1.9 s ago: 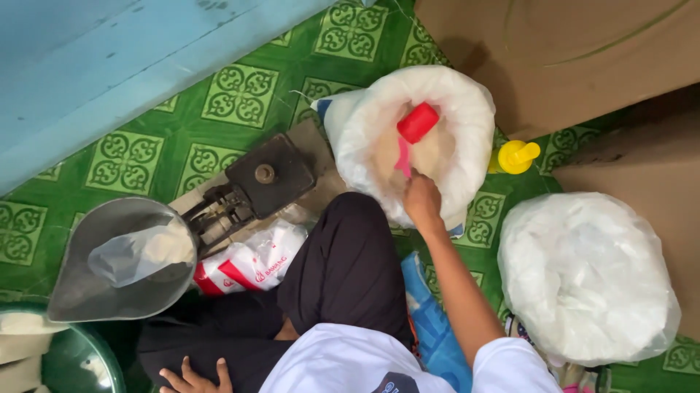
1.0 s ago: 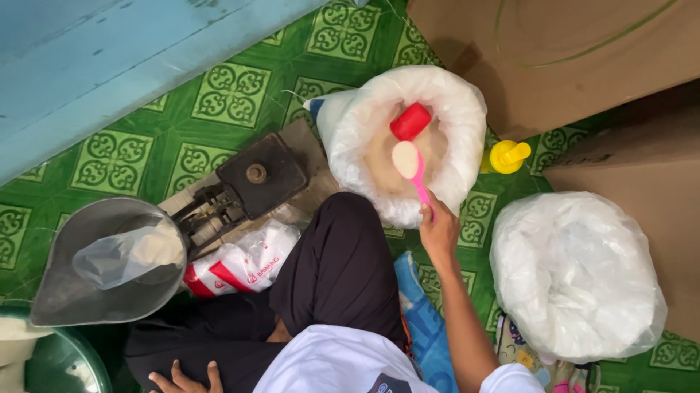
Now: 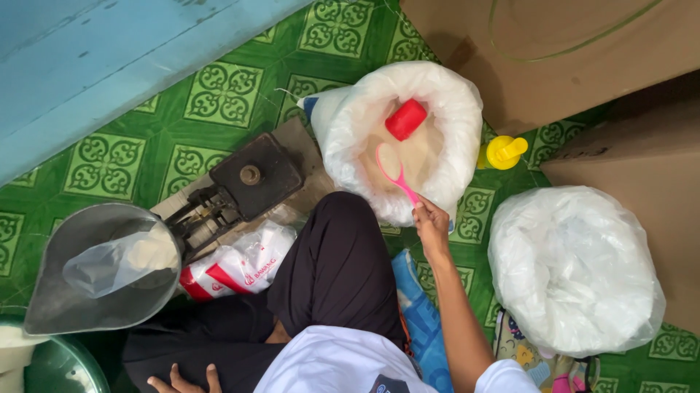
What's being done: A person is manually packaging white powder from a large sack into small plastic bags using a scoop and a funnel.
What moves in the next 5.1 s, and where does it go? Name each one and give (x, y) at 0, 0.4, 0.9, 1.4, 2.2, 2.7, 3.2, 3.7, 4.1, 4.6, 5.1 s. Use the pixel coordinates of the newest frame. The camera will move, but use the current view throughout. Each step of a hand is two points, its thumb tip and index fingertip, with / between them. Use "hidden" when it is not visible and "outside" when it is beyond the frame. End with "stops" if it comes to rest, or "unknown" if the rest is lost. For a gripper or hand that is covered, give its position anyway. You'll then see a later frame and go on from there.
pink plastic scoop: (398, 176) (400, 175) (408, 172) (412, 169) (221, 212) (142, 257) (131, 258) (96, 270) (82, 280) (79, 278) (90, 269)
small clear plastic bag partly filled with powder: (122, 260) (122, 260) (122, 260) (122, 260) (122, 260) (125, 260) (159, 239) (119, 257) (119, 261) (120, 262) (125, 261)
right hand: (417, 202)/(415, 192) (420, 202)/(418, 191) (424, 203)/(423, 188) (434, 198)/(433, 182) (256, 211)/(248, 196) (166, 253)/(160, 237) (154, 255)/(149, 240) (114, 263)/(108, 248) (97, 273)/(90, 257) (93, 274)/(93, 254) (102, 266)/(105, 247)

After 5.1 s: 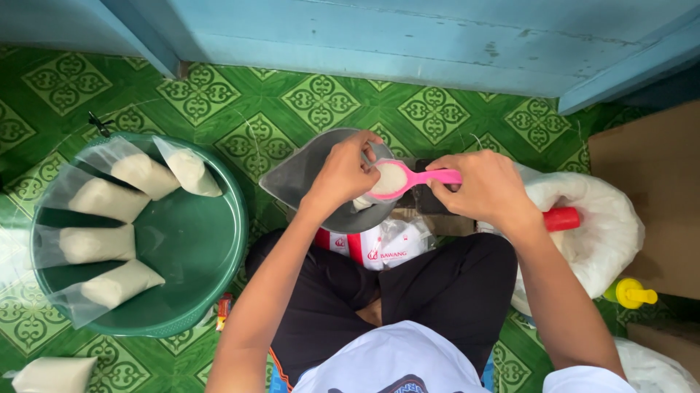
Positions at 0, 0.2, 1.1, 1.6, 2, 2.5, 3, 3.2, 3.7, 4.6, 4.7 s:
pink plastic scoop: (411, 178) (408, 178) (403, 178) (393, 181) (384, 184) (397, 183) (452, 179) (510, 191) (588, 262) (543, 235) (544, 235)
left hand: (374, 171)/(378, 145) (374, 172)/(380, 145) (349, 160)/(344, 169) (349, 160)/(348, 169) (352, 158)/(345, 172) (352, 160)/(345, 173) (337, 171)/(340, 163) (321, 194)/(323, 176) (330, 298)/(311, 283) (327, 298)/(306, 286) (327, 297)/(305, 287)
right hand: (435, 183)/(432, 171) (429, 181)/(426, 171) (429, 181)/(428, 171) (411, 192)/(421, 188) (399, 189)/(418, 188) (414, 189)/(428, 187) (481, 186)/(477, 174) (548, 204)/(541, 190) (595, 286)/(600, 279) (536, 260)/(536, 242) (536, 258)/(537, 242)

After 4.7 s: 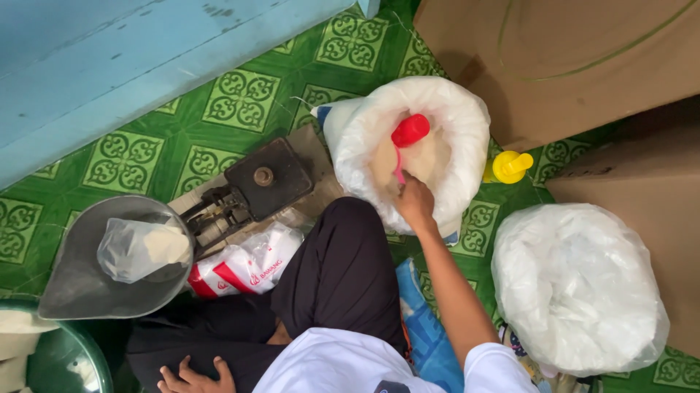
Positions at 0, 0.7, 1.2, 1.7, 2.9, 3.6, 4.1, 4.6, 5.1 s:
pink plastic scoop: (398, 166) (411, 182) (408, 185) (421, 183) (278, 201) (133, 241) (109, 251) (111, 254) (116, 253)
left hand: (215, 358)/(188, 362) (214, 359)/(187, 363) (213, 360)/(187, 364) (214, 361)/(185, 364) (98, 349)/(60, 347) (92, 261)/(81, 237) (85, 264)/(71, 240) (80, 265)/(69, 241) (78, 265)/(65, 242)
right hand: (400, 195)/(398, 175) (425, 204)/(426, 195) (426, 204)/(426, 197) (428, 206)/(434, 194) (307, 203)/(302, 186) (155, 233)/(143, 220) (123, 242)/(115, 231) (122, 247)/(120, 233) (125, 244)/(130, 231)

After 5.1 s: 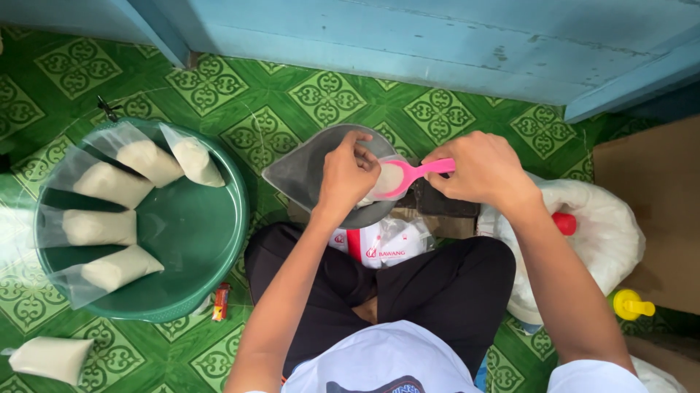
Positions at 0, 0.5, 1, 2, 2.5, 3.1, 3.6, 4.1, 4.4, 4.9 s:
pink plastic scoop: (409, 175) (405, 182) (396, 184) (534, 191) outside (669, 292) (640, 273) (676, 272) stops
red plastic cup: (563, 224) (563, 224) (563, 224) (563, 224) (563, 224) (563, 224) (563, 224) (563, 224) (565, 223) (588, 230)
left hand: (371, 164)/(368, 141) (372, 167)/(368, 142) (370, 166)/(366, 143) (371, 161)/(364, 144) (343, 166)/(337, 152) (510, 262)/(510, 250) (549, 304)/(517, 280) (539, 265)/(501, 266) (538, 254)/(503, 262) (546, 256)/(511, 261)
right hand: (434, 174)/(429, 166) (421, 176)/(419, 168) (415, 183)/(427, 178) (437, 191)/(441, 188) (605, 258)/(608, 244) (572, 300)/(564, 298) (544, 273)/(545, 274) (571, 232)/(593, 220) (566, 234)/(582, 217) (585, 239)/(600, 223)

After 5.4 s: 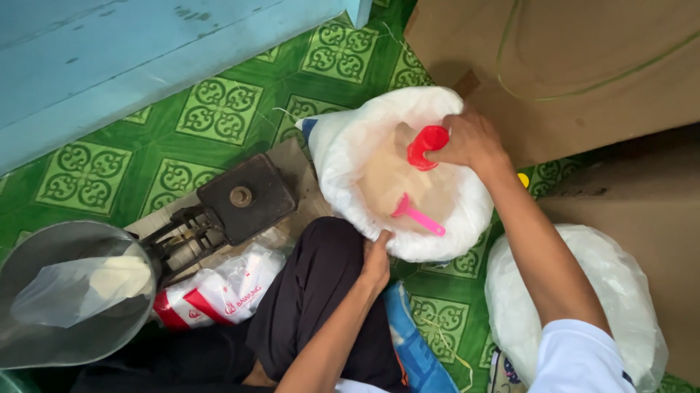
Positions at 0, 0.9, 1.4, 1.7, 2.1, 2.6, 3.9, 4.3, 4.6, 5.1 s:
red plastic cup: (428, 146) (428, 142) (417, 159) (423, 146) (407, 145) (402, 158) stops
left hand: (402, 214)/(381, 217) (404, 245)/(408, 227) (399, 237)/(397, 226) (398, 235)/(397, 224) (402, 233)/(395, 223) stops
right hand: (420, 160)/(442, 133) (423, 157)/(451, 132) (412, 172)/(440, 143) (427, 152)/(450, 126) (418, 155)/(436, 128) (427, 133)/(437, 118) (404, 176)/(425, 138) (403, 175)/(431, 142) (394, 186)/(419, 151) (387, 186)/(415, 153)

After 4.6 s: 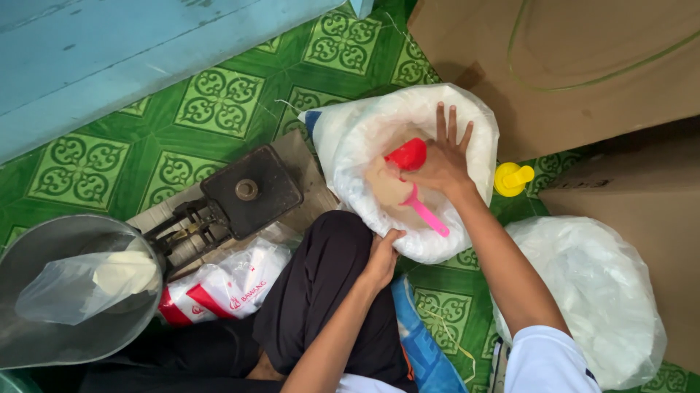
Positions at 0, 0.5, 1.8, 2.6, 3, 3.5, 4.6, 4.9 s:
pink plastic scoop: (421, 209) (421, 209) (421, 209) (421, 209) (428, 215) (458, 223) (421, 233) (436, 247)
left hand: (411, 224)/(399, 216) (411, 226)/(400, 219) (411, 224)/(401, 219) (414, 222)/(400, 218) (417, 212)/(392, 216) (404, 233)/(375, 231) (420, 237)/(393, 240) (452, 252)/(438, 218)
right hand: (400, 178)/(424, 143) (394, 178)/(421, 145) (425, 154)/(432, 117) (446, 183)/(457, 161) (428, 214)/(436, 209) (454, 228)/(453, 213) (418, 219)/(420, 216) (438, 205)/(422, 196)

